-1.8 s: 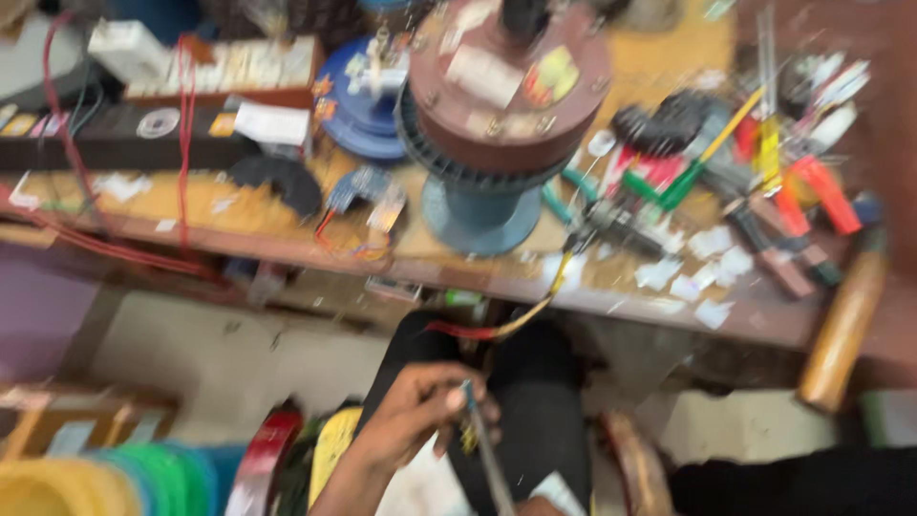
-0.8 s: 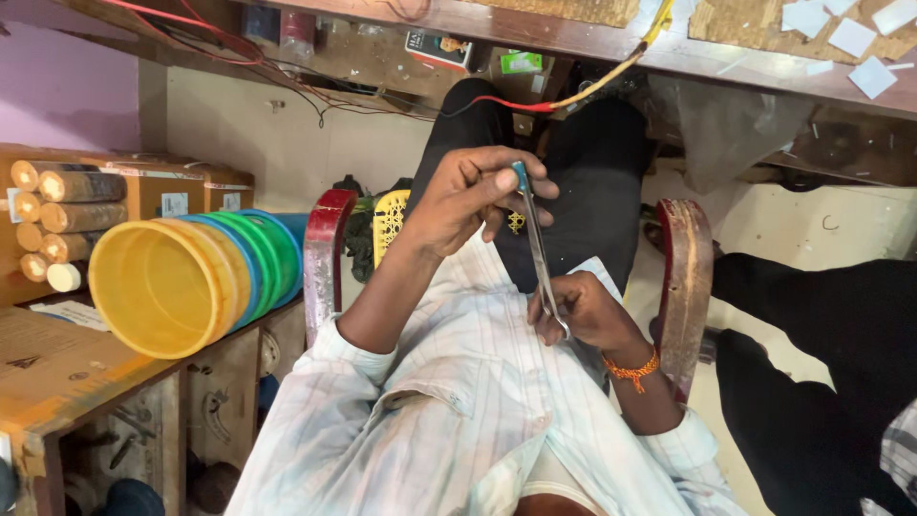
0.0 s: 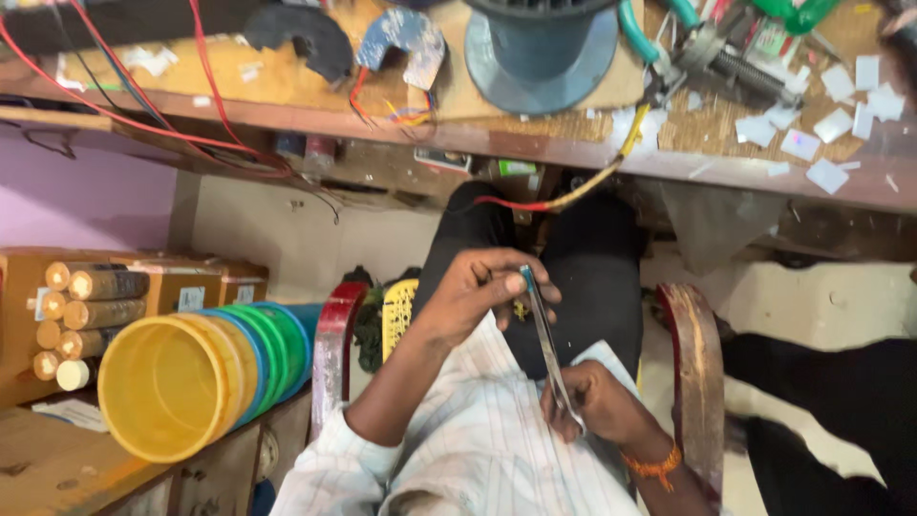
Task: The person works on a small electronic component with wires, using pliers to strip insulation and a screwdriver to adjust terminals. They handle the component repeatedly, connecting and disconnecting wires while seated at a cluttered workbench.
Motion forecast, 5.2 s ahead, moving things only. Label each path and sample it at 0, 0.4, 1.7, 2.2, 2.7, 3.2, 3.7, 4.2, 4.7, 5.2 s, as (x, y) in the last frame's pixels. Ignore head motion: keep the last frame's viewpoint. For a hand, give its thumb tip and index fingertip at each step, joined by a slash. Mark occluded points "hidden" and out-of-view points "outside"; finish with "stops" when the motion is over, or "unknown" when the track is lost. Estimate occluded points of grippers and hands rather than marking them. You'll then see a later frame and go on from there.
steel scissors: (553, 365) (561, 364) (555, 366) (554, 359) (542, 351) (539, 347) (539, 353) (555, 366) (566, 347) (559, 330)
small teal capacitor: (526, 274) (530, 278) (505, 275) (503, 265) (505, 258) (505, 254) (498, 269) (332, 165) (221, 101) (192, 115)
left hand: (521, 278)/(541, 274) (523, 279)/(542, 278) (492, 278)/(520, 277) (492, 274)/(522, 249) (505, 272)/(524, 265) (503, 268)/(524, 261) (486, 263)/(500, 255) (310, 166)/(297, 116) (176, 83)/(145, 50) (147, 80)/(101, 55)
right hand: (548, 406)/(547, 413) (559, 425)/(553, 415) (551, 435)/(551, 421) (551, 437)/(548, 412) (532, 418)/(533, 395) (532, 399)/(531, 395) (535, 412)/(532, 396) (547, 426)/(540, 394) (552, 405)/(547, 379) (549, 375)/(541, 355)

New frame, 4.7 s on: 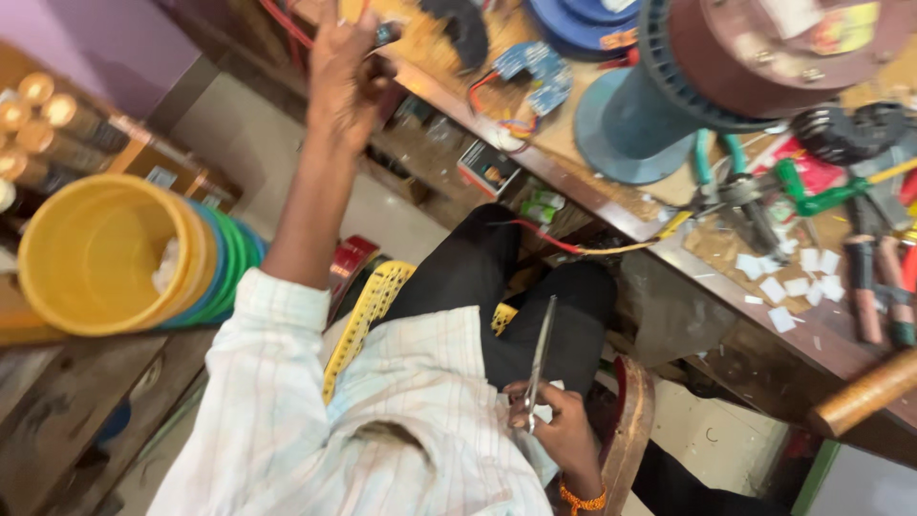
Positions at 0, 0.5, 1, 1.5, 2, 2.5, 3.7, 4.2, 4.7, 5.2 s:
steel scissors: (537, 373) (536, 357) (534, 357) (547, 352) (657, 367) (624, 364) (544, 370) stops
small teal capacitor: (384, 33) (352, 30) (360, 15) (501, 137) (637, 253) (591, 273) (567, 278) (564, 277) (565, 296) (566, 294)
left hand: (373, 1)/outside outside outside (483, 123)/(495, 82) (640, 246)/(654, 250) (586, 268)/(598, 261) (559, 272)/(573, 268) (557, 272)/(572, 267) (561, 291)/(574, 287) (559, 293)/(575, 283)
right hand: (507, 416)/(509, 393) (513, 391)/(511, 371) (513, 391)/(513, 371) (521, 383)/(522, 365) (610, 365)/(608, 357) (575, 378)/(574, 364) (521, 445)/(507, 402) (537, 450)/(509, 410) (534, 445)/(510, 408) (526, 439)/(514, 414)

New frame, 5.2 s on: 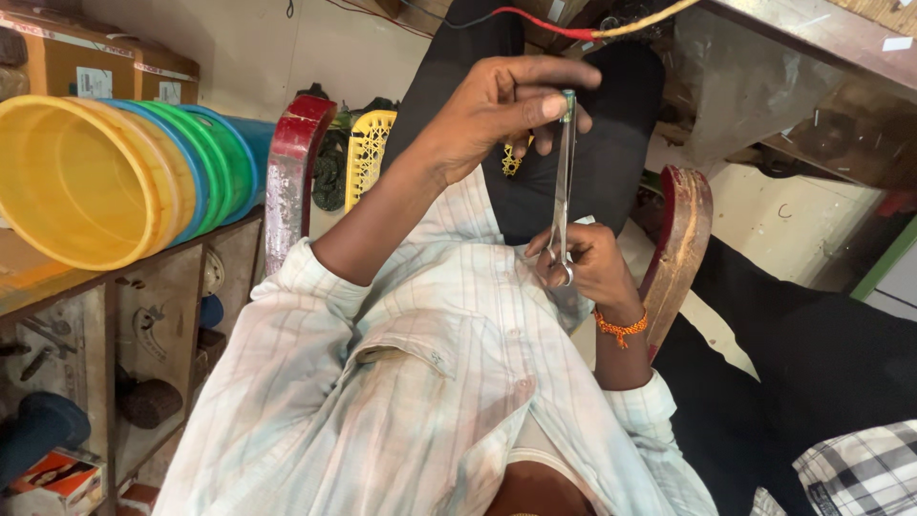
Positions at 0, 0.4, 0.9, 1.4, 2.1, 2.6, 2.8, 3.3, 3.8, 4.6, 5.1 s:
small teal capacitor: (569, 105) (565, 105) (559, 106) (558, 100) (559, 96) (556, 98) (553, 95) (555, 94) (556, 103) (565, 85) (471, 6)
left hand: (556, 107)/(582, 83) (554, 102)/(578, 98) (550, 105)/(574, 101) (549, 100)/(573, 96) (550, 95)/(574, 93) (550, 96)/(571, 94) (545, 94)/(566, 93) (545, 91)/(569, 89) (547, 103)/(567, 105) (544, 75)/(570, 69) outside
right hand: (548, 284)/(536, 255) (538, 281)/(530, 255) (542, 288)/(535, 260) (548, 282)/(532, 257) (544, 282)/(533, 254) (531, 267)/(537, 255) (528, 264)/(536, 256) (530, 275)/(533, 258) (531, 289)/(535, 262) (532, 288)/(537, 256) (894, 105)/outside

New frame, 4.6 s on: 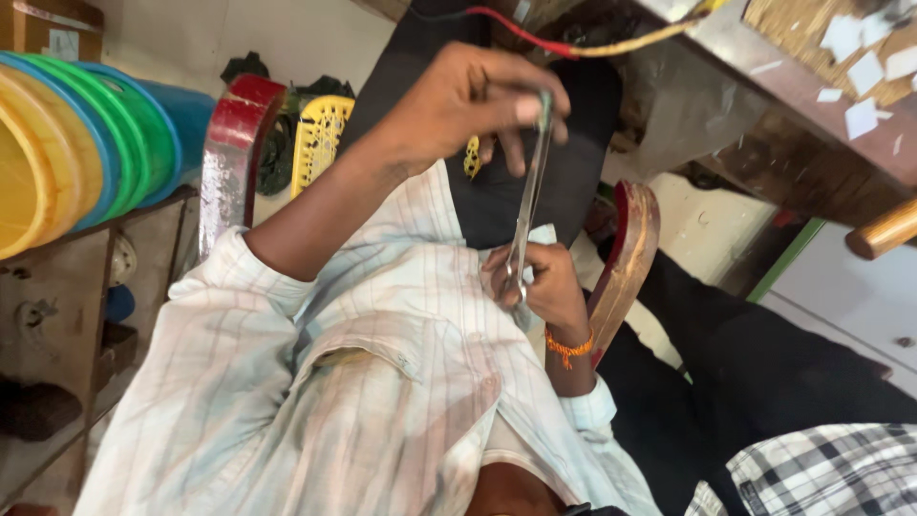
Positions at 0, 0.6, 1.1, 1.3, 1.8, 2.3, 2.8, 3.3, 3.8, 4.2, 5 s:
steel scissors: (521, 232) hidden hidden hidden outside stops
small teal capacitor: (545, 109) (453, 15) (478, 38) (537, 73) (606, 114) (605, 148) (608, 185) (601, 174) (614, 168) (608, 168) (564, 179)
left hand: (527, 98)/(549, 92) (427, 4)/outside (453, 36)/(488, 36) (512, 69)/(541, 74) (562, 103)/(577, 91) (593, 141)/(599, 131) (584, 175)/(594, 167) (583, 170)/(591, 164) (593, 173)/(603, 157) (588, 180)/(596, 155) (547, 179)/(555, 170)
right hand: (492, 300)/(497, 267) (831, 162)/(915, 60) unknown

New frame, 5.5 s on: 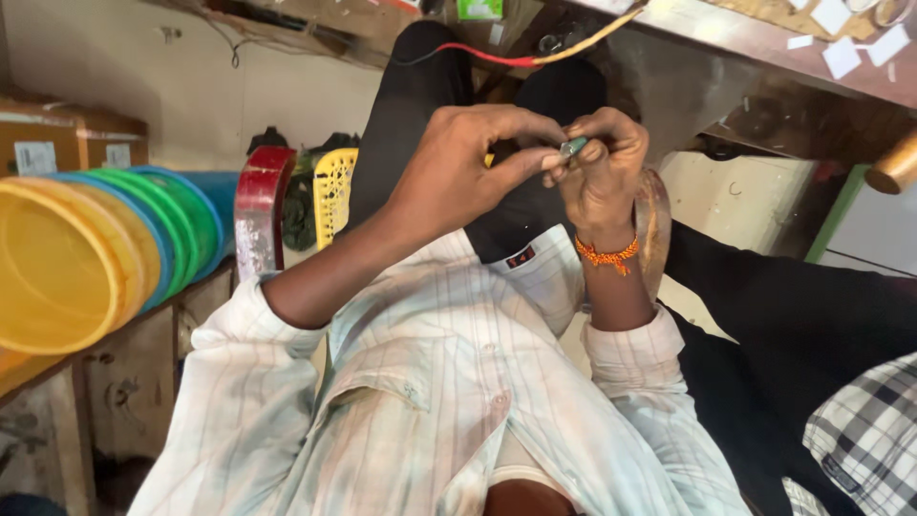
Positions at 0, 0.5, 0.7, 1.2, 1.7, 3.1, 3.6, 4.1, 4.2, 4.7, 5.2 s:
small teal capacitor: (572, 148) (578, 155) (575, 156) (577, 156) (585, 175) (618, 151) (612, 131) (594, 143) (591, 151) (618, 164) (617, 170)
left hand: (554, 157)/(560, 133) (560, 166)/(568, 136) (555, 165)/(563, 139) (555, 174)/(564, 152) (562, 192)/(567, 168) (598, 157)/(613, 131) (587, 126)/(602, 106) (582, 133)/(585, 121) (582, 142)/(585, 129) (599, 177)/(615, 142) (605, 174)/(606, 154)
right hand: (596, 150)/(578, 134) (603, 147)/(577, 149) (595, 141)/(576, 148) (581, 147)/(571, 150) (595, 157)/(586, 168) (643, 129)/(610, 155) (620, 144)/(607, 129) (592, 146)/(599, 141) (595, 152)/(600, 146) (645, 158)/(613, 161) (643, 160)/(612, 176)

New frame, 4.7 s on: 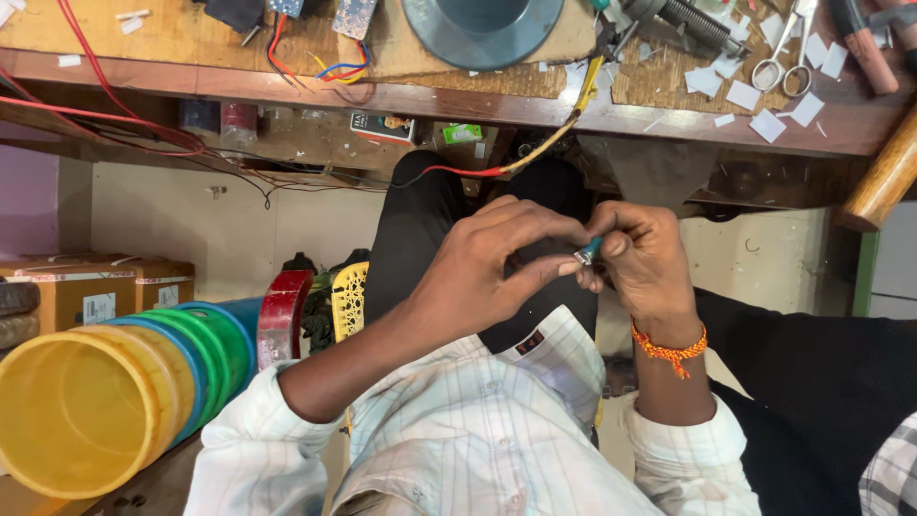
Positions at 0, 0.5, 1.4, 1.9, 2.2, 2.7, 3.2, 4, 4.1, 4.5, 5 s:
small teal capacitor: (589, 251) (588, 256) (605, 270) (597, 258) (615, 252) (642, 242) (668, 205) (532, 198) (483, 183) (422, 166) (422, 166)
curved blue circuit board with wires: (330, 4) (330, 4) (330, 4) (330, 4) (330, 4) (330, 4) outside (386, 161) (393, 171) stops
left hand: (568, 266)/(575, 233) (574, 262)/(570, 245) (586, 288)/(589, 256) (574, 267)/(581, 242) (559, 274)/(589, 245) (423, 108)/(407, 63) (394, 25)/outside (316, 171)/(404, 112) (331, 195)/(411, 120) (342, 204)/(405, 123) (358, 204)/(405, 126)
right hand: (613, 242)/(591, 247) (610, 244)/(591, 261) (615, 234)/(602, 270) (620, 238)/(598, 252) (598, 245)/(597, 261) (662, 243)/(647, 232) (681, 210)/(675, 199) (543, 206)/(549, 175) (496, 193)/(499, 163) (437, 171)/(438, 146) (439, 168)/(437, 153)

